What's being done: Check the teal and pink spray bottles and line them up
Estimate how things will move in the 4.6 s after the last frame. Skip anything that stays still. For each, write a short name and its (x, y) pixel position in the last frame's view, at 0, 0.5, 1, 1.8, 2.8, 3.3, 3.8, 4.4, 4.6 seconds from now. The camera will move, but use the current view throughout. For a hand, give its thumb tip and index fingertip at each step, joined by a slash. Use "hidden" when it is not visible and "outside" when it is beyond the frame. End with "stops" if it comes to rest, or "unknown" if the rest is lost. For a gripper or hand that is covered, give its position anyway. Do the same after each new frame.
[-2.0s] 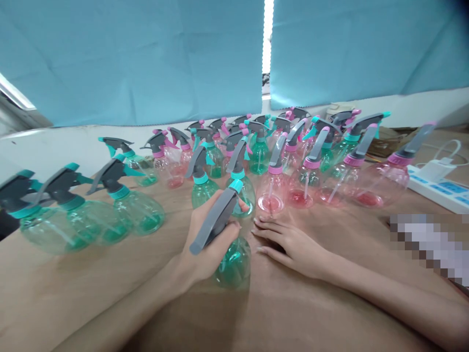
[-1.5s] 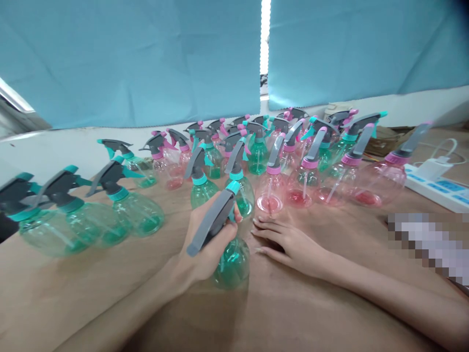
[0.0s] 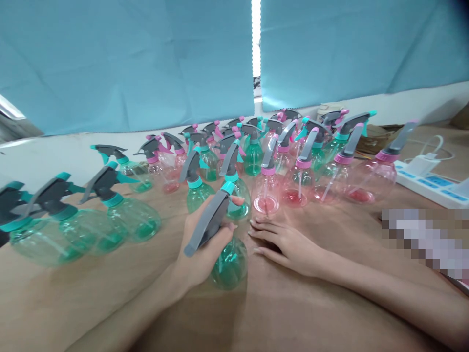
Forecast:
teal spray bottle: (224, 246) (224, 247) (224, 249) (226, 248) (223, 248) (187, 255) (160, 220) (164, 206) (163, 205)
left hand: (232, 226)/(241, 205) (231, 223)/(240, 206) (229, 225)/(239, 216) (232, 224)/(241, 208) (240, 245)/(234, 224) (196, 260)/(190, 237) (164, 223)/(153, 208) (169, 206)/(158, 193) (169, 205)/(157, 192)
right hand: (258, 253)/(247, 235) (258, 253)/(247, 235) (258, 251)/(247, 236) (258, 250)/(247, 236) (258, 250)/(247, 236) (231, 236)/(225, 222) (193, 208)/(207, 183) (190, 207)/(206, 191) (190, 207)/(207, 193)

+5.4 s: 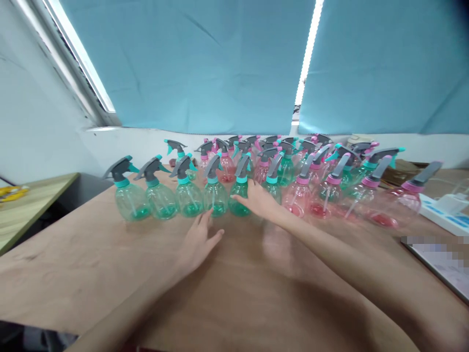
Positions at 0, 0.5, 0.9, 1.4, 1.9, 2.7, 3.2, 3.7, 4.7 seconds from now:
teal spray bottle: (241, 188) (241, 189) (243, 210) (263, 253) (268, 241) (269, 225) (268, 223) stops
left hand: (220, 229)/(213, 210) (223, 232)/(219, 219) (235, 221)/(225, 204) (270, 227)/(273, 207) (273, 222)/(281, 203) (276, 212)/(284, 202) (274, 213)/(279, 210) unknown
right hand: (234, 195)/(245, 187) (234, 197)/(244, 186) (238, 220)/(247, 203) (246, 284)/(257, 240) (281, 270)/(278, 237) (292, 259)/(282, 233) stops

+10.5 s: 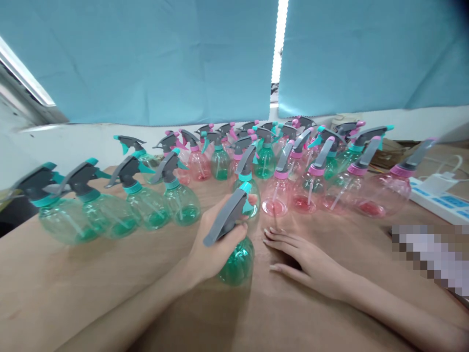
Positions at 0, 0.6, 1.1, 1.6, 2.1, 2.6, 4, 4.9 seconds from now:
left hand: (243, 225)/(255, 202) (244, 226)/(255, 201) (243, 228)/(255, 200) (244, 227)/(256, 204) (243, 228)/(252, 217) (245, 228)/(256, 213) (244, 225)/(255, 200) (243, 226)/(253, 212)

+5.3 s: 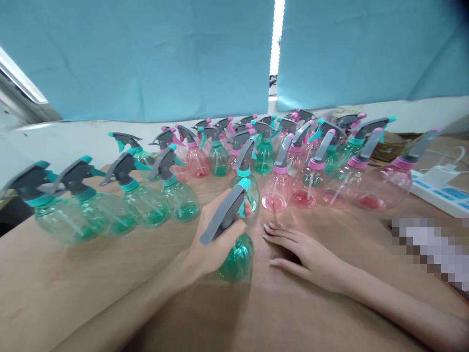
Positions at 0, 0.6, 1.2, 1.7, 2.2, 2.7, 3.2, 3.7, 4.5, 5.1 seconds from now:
teal spray bottle: (232, 241) (231, 240) (231, 240) (229, 239) (228, 241) (218, 236) (209, 200) (209, 190) (208, 186) (208, 186)
teal spray bottle: (244, 177) (244, 177) (244, 177) (244, 177) (244, 177) (244, 177) (246, 182) (245, 182) (247, 194) (266, 213)
left hand: (241, 223)/(248, 216) (241, 221)/(249, 206) (243, 221)/(253, 203) (244, 217)/(245, 210) (248, 242)/(237, 208) (229, 249)/(219, 226) (220, 206)/(203, 191) (221, 197)/(201, 185) (213, 239)/(213, 225) (222, 224)/(225, 202)
right hand: (274, 266)/(263, 236) (275, 265)/(263, 236) (274, 266)/(263, 236) (275, 265)/(262, 236) (275, 267)/(263, 237) (261, 213)/(257, 204) (238, 189)/(251, 167) (231, 191)/(245, 184) (236, 211)/(245, 193) (262, 240)/(264, 205)

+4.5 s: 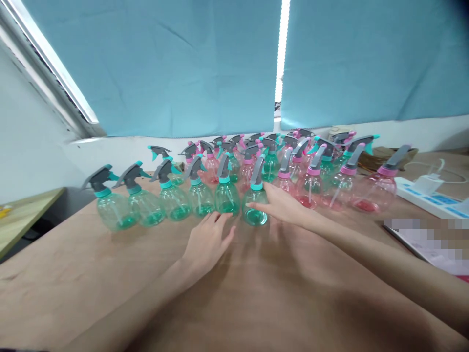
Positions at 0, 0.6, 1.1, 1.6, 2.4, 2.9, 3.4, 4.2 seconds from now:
teal spray bottle: (256, 196) (273, 210) (270, 220) (264, 238) (253, 233) stops
left hand: (230, 226)/(230, 217) (235, 218)/(238, 201) (270, 218)/(265, 197) (292, 214)/(291, 201) (265, 210)/(270, 213) (262, 214)/(270, 212) unknown
right hand: (248, 204)/(255, 192) (269, 223)/(271, 199) (263, 238)/(269, 208) (257, 281)/(256, 220) (289, 262)/(280, 222) (291, 260)/(281, 221) (291, 252)/(280, 223) (291, 251)/(280, 223)

